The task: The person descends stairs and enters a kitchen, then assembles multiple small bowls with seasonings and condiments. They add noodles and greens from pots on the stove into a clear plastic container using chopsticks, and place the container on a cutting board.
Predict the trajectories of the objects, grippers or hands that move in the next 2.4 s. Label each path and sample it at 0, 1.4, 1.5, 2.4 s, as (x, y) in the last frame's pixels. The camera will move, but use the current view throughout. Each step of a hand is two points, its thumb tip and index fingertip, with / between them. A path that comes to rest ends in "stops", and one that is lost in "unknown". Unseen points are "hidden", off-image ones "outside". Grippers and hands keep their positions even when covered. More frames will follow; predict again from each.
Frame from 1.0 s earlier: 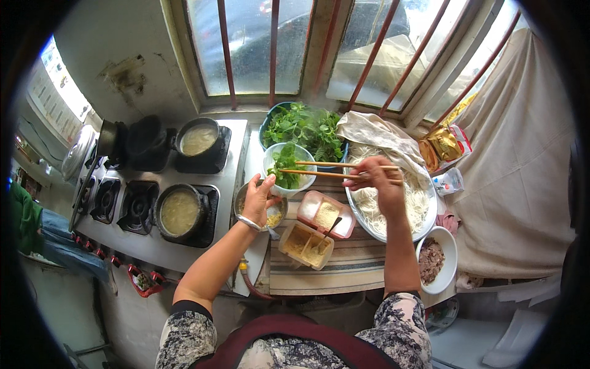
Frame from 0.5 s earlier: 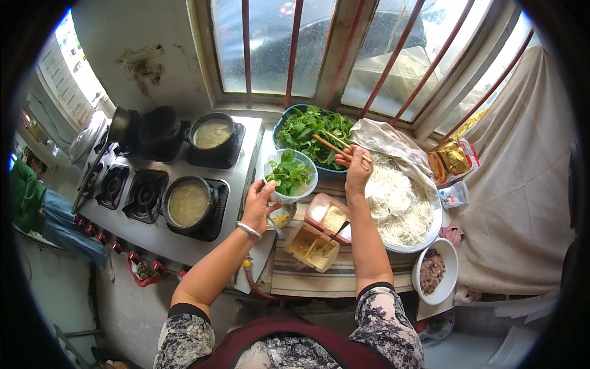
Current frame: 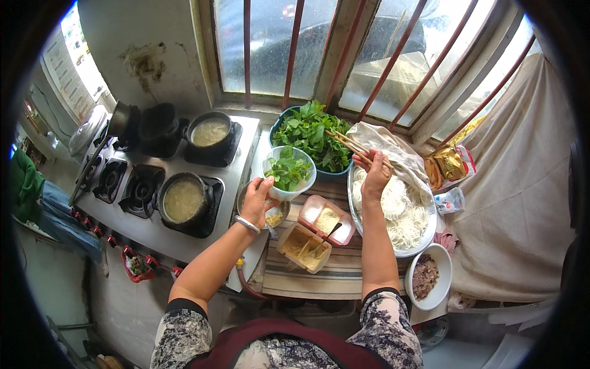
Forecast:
clear plastic container of greens: (289, 172) outside outside outside
pair of wooden chopsticks: (358, 150) outside outside outside
left hand: (269, 179)/(265, 178) outside outside outside
right hand: (385, 153)/(374, 151) outside outside outside

